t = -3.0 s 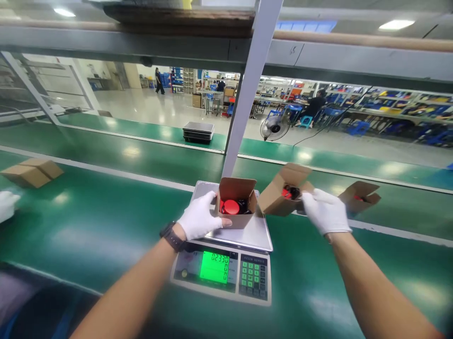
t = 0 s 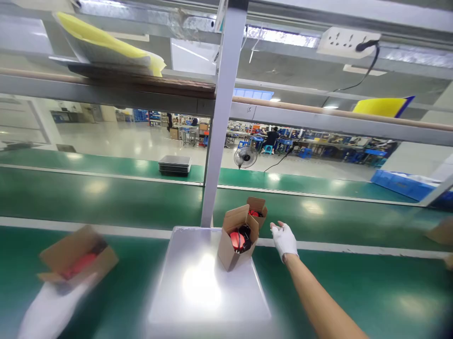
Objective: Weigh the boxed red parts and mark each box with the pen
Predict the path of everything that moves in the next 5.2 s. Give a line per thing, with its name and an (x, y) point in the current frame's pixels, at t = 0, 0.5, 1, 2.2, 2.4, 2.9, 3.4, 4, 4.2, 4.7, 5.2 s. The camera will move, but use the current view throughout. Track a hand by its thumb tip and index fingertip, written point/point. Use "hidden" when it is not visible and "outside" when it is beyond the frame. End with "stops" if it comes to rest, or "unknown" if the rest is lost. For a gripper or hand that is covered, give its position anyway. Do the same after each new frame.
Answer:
cardboard box of red parts: (238, 238) (238, 238) (226, 245) (190, 271) (189, 271) (190, 270) (193, 276) (44, 273) (44, 270) (44, 270) hidden
cardboard box of red parts: (256, 213) (265, 219) (278, 227) (223, 240) (223, 240) (223, 240) (223, 240) (223, 240) (223, 240) (234, 243) (192, 292)
white pen: hidden hidden hidden (209, 262) (210, 262) (210, 263) (272, 274) (317, 293) (306, 305) (320, 290) outside

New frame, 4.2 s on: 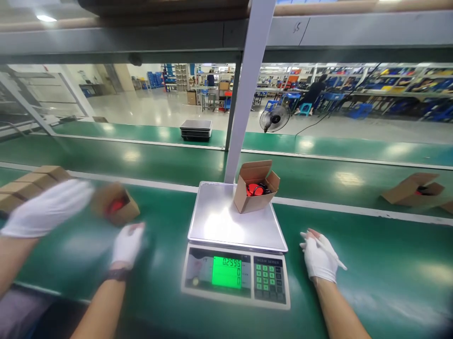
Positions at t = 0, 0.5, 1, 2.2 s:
cardboard box of red parts: (256, 187) (264, 188) (227, 214) (208, 212)
white pen: (326, 251) (348, 240) (275, 265) (240, 198)
left hand: (143, 223)/(139, 226) (257, 206)/(244, 186) (217, 209)/(209, 208) (203, 201)/(210, 215)
right hand: (307, 232)/(308, 230) (313, 222)/(306, 226) (248, 231)/(241, 218) (215, 205)/(220, 218)

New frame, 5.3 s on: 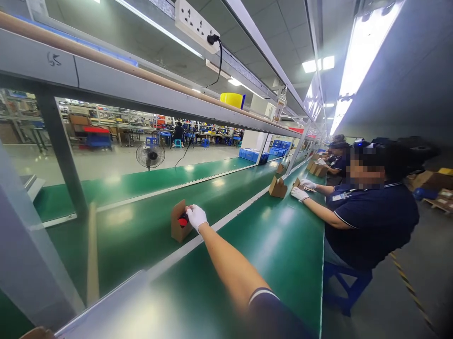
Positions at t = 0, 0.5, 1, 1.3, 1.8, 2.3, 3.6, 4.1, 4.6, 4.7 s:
cardboard box of red parts: (34, 333) (34, 333) (34, 333) outside outside hidden hidden hidden hidden hidden
cardboard box of red parts: (181, 221) (205, 254) (233, 288) (175, 278) hidden hidden hidden hidden hidden hidden
right hand: (187, 208)/(190, 209) (215, 237)/(213, 240) (241, 268)/(243, 271) (192, 249)/(197, 255) unknown

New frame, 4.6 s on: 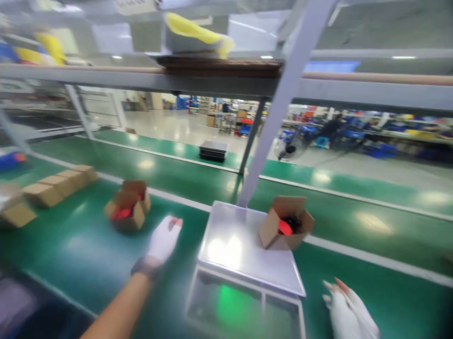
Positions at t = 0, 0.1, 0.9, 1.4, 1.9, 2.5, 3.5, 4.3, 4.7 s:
cardboard box of red parts: (285, 224) (285, 224) (285, 224) (285, 224) (285, 224) hidden (236, 228) (241, 232) (248, 243)
white pen: hidden hidden (357, 333) (362, 334) (352, 332) (276, 249) (254, 221) hidden hidden
left hand: (179, 219)/(177, 224) (219, 218)/(216, 219) (205, 222)/(200, 205) (183, 251)/(181, 257) (185, 238)/(184, 245) unknown
right hand: (332, 281)/(333, 277) (335, 288)/(336, 280) (312, 277)/(317, 261) (323, 281)/(323, 265) (311, 280)/(310, 264) (245, 236)/(239, 239) (232, 219)/(236, 238) (280, 218)/(275, 214) (266, 228)/(263, 227)

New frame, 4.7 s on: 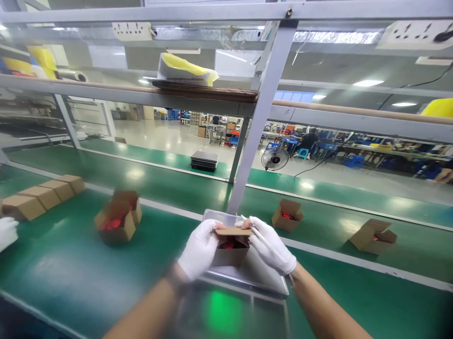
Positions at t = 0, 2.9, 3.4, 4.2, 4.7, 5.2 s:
cardboard box of red parts: (231, 245) (98, 240) stops
cardboard box of red parts: (287, 216) (287, 216) (287, 216) (235, 243) (228, 238) (225, 238)
cardboard box of red parts: (373, 237) (373, 237) (322, 229) (264, 220) stops
white pen: hidden hidden hidden (292, 227) (248, 235) (242, 234)
left hand: (217, 232)/(224, 229) (166, 263)/(163, 262) (180, 240)/(177, 239) (228, 263)/(214, 226) (209, 231)/(211, 245) (208, 231)/(209, 246)
right hand: (249, 232)/(247, 231) (290, 218)/(285, 222) unknown

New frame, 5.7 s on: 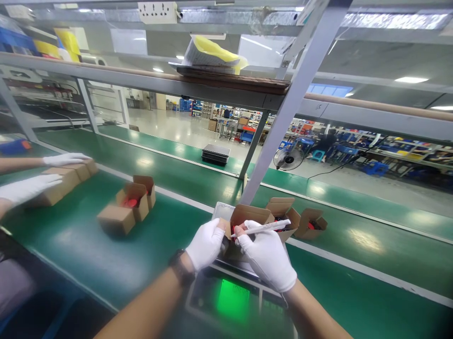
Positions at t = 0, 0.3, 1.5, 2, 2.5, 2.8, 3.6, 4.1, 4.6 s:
cardboard box of red parts: (247, 231) (247, 230) (169, 201) stops
cardboard box of red parts: (282, 217) (282, 217) (282, 217) (285, 217) (252, 231) (249, 229) (242, 226) stops
cardboard box of red parts: (310, 224) (310, 224) hidden (335, 238) (280, 215) stops
white pen: (261, 229) (261, 229) hidden hidden (314, 241) (274, 241) (258, 225) (259, 224) hidden
left hand: (225, 222)/(226, 235) (226, 222)/(226, 235) (165, 220)/(157, 222) (282, 238)/(267, 219) (239, 241)/(228, 221) (229, 221)/(229, 233) (227, 221)/(233, 230) (228, 222)/(232, 231) (232, 219)/(235, 214)

